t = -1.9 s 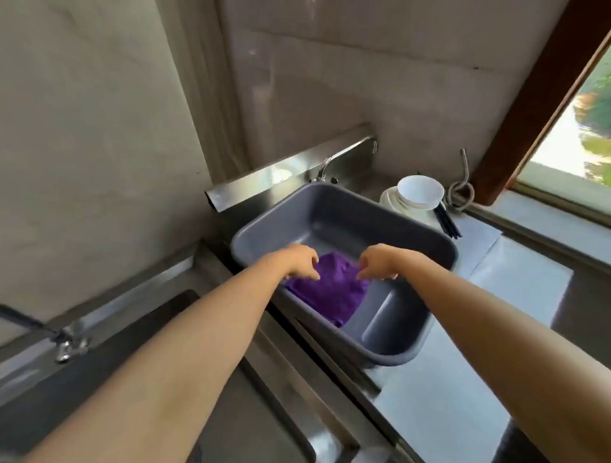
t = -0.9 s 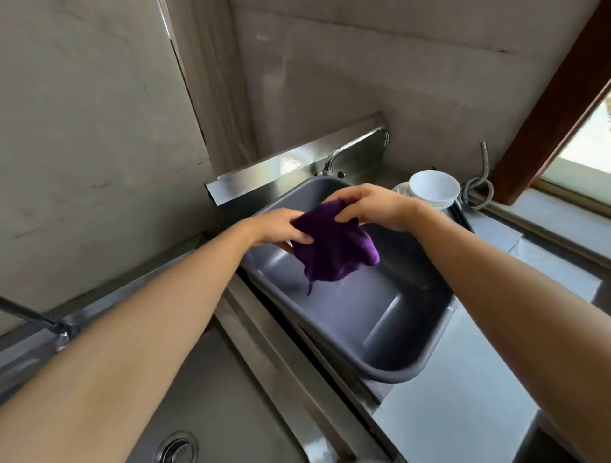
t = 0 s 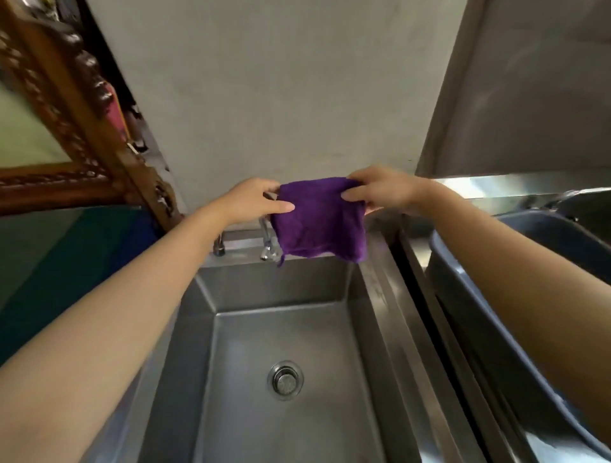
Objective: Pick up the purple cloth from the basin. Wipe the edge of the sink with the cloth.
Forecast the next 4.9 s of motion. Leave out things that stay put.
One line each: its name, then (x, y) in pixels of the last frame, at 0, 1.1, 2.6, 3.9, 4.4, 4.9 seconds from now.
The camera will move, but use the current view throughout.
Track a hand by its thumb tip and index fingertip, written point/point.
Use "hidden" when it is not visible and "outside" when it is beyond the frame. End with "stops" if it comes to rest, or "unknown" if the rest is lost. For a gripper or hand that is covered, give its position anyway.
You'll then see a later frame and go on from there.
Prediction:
purple cloth: (320, 219) (199, 265) (218, 254) (139, 390) (158, 326) (154, 307)
left hand: (293, 208)/(296, 202) (159, 288)/(154, 275) (162, 290)/(155, 275) (112, 433)/(100, 416) (117, 437)/(102, 415) (123, 440)/(103, 416)
right hand: (345, 195)/(339, 199) (206, 253)/(208, 257) (206, 258)/(211, 248) (135, 414)/(130, 404) (155, 336)/(149, 321) (153, 311)/(144, 299)

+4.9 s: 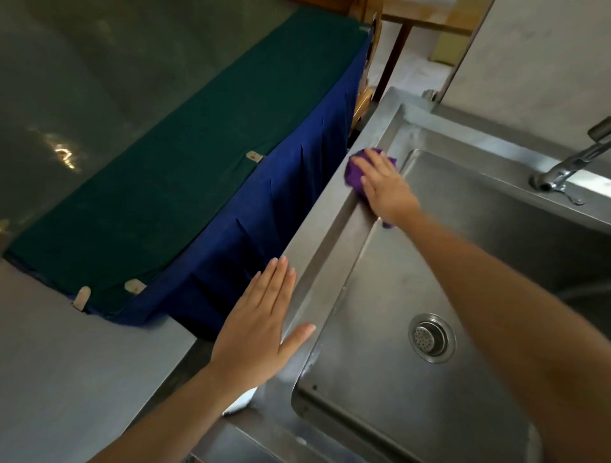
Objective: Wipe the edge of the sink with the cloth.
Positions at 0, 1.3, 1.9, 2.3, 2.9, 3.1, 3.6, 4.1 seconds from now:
purple cloth: (366, 172) (273, 365) outside outside outside outside outside outside
left hand: (310, 317)/(287, 270) (252, 449)/(223, 386) outside/(295, 404) outside/(381, 438) outside outside outside outside/(364, 429)
right hand: (365, 176)/(358, 155) (273, 397)/(244, 363) outside outside outside outside outside outside

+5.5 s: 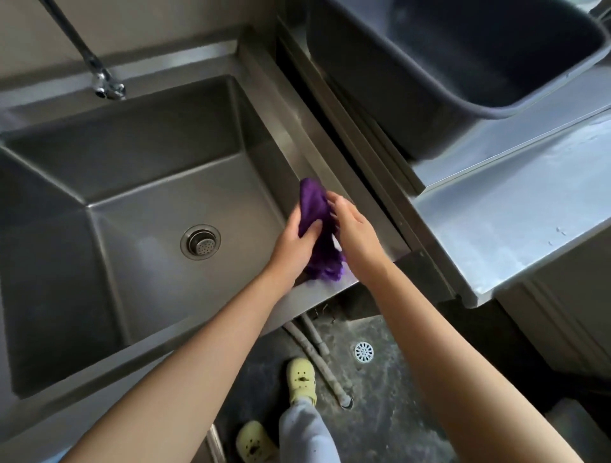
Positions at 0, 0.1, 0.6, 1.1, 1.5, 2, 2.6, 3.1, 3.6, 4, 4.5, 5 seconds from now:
purple cloth: (319, 229) (313, 226) (337, 221) (314, 177) (292, 144) (266, 107) (268, 108) (254, 118) (251, 118) (205, 67) (185, 77) (229, 75)
left hand: (320, 221)/(312, 196) (308, 218)/(301, 191) (344, 234)/(352, 222) (318, 191)/(324, 180) (294, 152)/(299, 143) (269, 113)/(272, 105) (270, 114)/(275, 106) (258, 94)/(268, 98) (168, 108)/(144, 75) (173, 109)/(141, 76) (176, 109)/(142, 75) (198, 90)/(176, 61)
right hand: (334, 199)/(318, 194) (347, 214)/(346, 201) (354, 236)/(363, 213) (330, 192)/(343, 165) (308, 157)/(321, 133) (299, 151)/(314, 124) (295, 136)/(307, 112) (245, 118)/(264, 90) (253, 120)/(265, 104) (209, 62)/(209, 51) (183, 72)/(185, 69) (230, 63)/(236, 62)

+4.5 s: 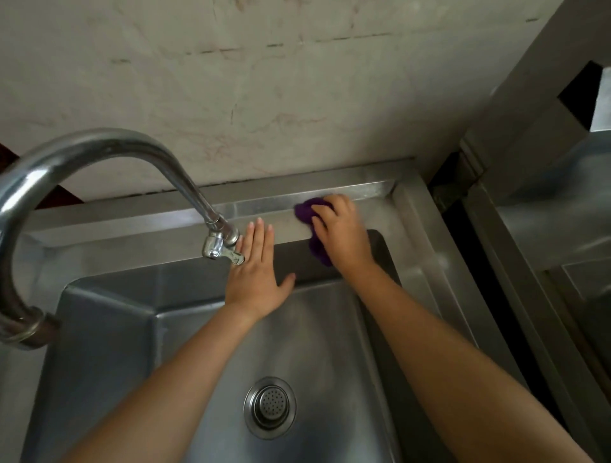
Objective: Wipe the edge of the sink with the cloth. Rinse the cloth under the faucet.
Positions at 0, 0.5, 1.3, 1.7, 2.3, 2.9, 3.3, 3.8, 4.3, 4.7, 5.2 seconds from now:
purple cloth: (316, 224) (374, 230) (345, 198) (388, 221) (396, 241) (278, 243) (253, 244) (196, 330) (182, 323) (170, 325) (171, 333)
left hand: (294, 270)/(265, 220) (331, 253)/(312, 208) (337, 259)/(314, 209) (337, 260)/(316, 211) (333, 258)/(315, 211) (255, 306)/(238, 266) (216, 292)/(183, 249) (192, 299)/(212, 303) (165, 304)/(188, 298) (151, 305)/(170, 307) (152, 312)/(172, 310)
right hand: (316, 221)/(318, 212) (382, 218)/(386, 213) (337, 194)/(345, 171) (389, 218)/(399, 198) (390, 240)/(410, 216) (280, 250)/(276, 221) (264, 267)/(257, 231) (198, 299)/(189, 301) (196, 236)/(216, 257) (198, 236)/(211, 246) (199, 237)/(217, 239)

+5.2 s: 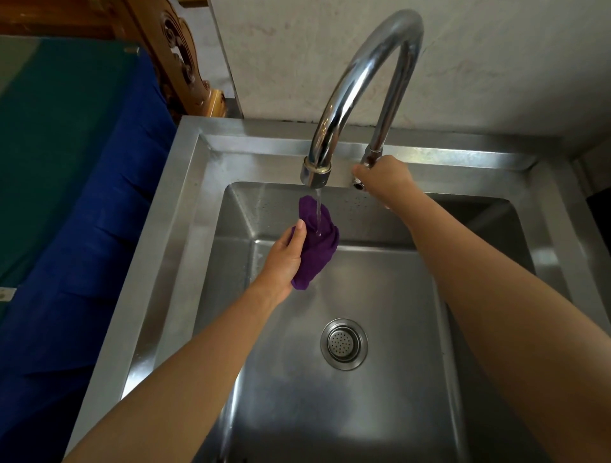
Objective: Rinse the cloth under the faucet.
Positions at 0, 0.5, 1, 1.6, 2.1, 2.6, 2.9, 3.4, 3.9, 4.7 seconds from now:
purple cloth: (316, 242) (319, 243) (322, 257) (322, 265) (321, 261) (316, 254) (331, 250) (324, 240) (324, 248) (323, 272)
left hand: (305, 220)/(319, 224) (308, 221)/(324, 223) (314, 228)/(328, 240) (318, 227)/(325, 252) (317, 230)/(322, 247) (311, 216)/(327, 232) (325, 219)/(334, 240) (309, 226)/(306, 209) (306, 228)/(323, 240) (322, 240)/(338, 246)
right hand: (356, 165)/(362, 173) (357, 165)/(361, 174) (335, 221)/(339, 212) (332, 210)/(328, 232) (325, 207)/(328, 227) (308, 223)/(319, 226) (345, 200)/(340, 226) (343, 240)/(341, 223) (348, 247)/(340, 238) (323, 209)/(326, 225)

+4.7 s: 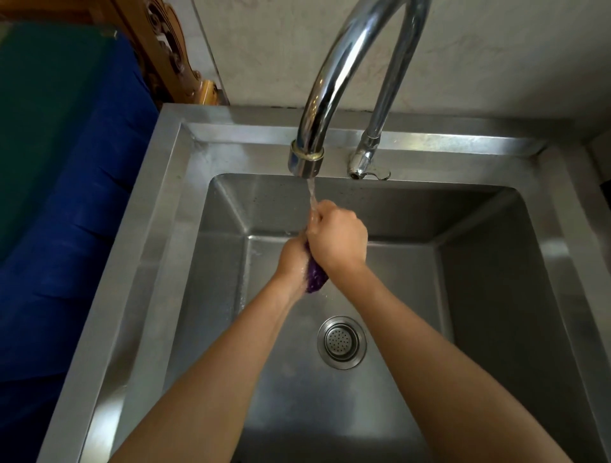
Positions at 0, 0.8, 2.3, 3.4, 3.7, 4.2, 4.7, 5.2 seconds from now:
purple cloth: (316, 269) (310, 256) (324, 268) (316, 245) (316, 275) (316, 242) (326, 250) (310, 255)
left hand: (315, 235)/(332, 241) (309, 219)/(325, 227) (305, 250)/(307, 252) (283, 207)/(324, 215) (312, 218)/(333, 228) (285, 207)/(311, 214) (314, 209)/(326, 222) (303, 213)/(314, 231)
right hand: (315, 201)/(319, 218) (311, 196)/(318, 214) (363, 213)/(359, 217) (330, 216)/(331, 198) (304, 204)/(314, 219) (336, 195)/(325, 219) (325, 210)/(326, 209) (303, 230)/(314, 239)

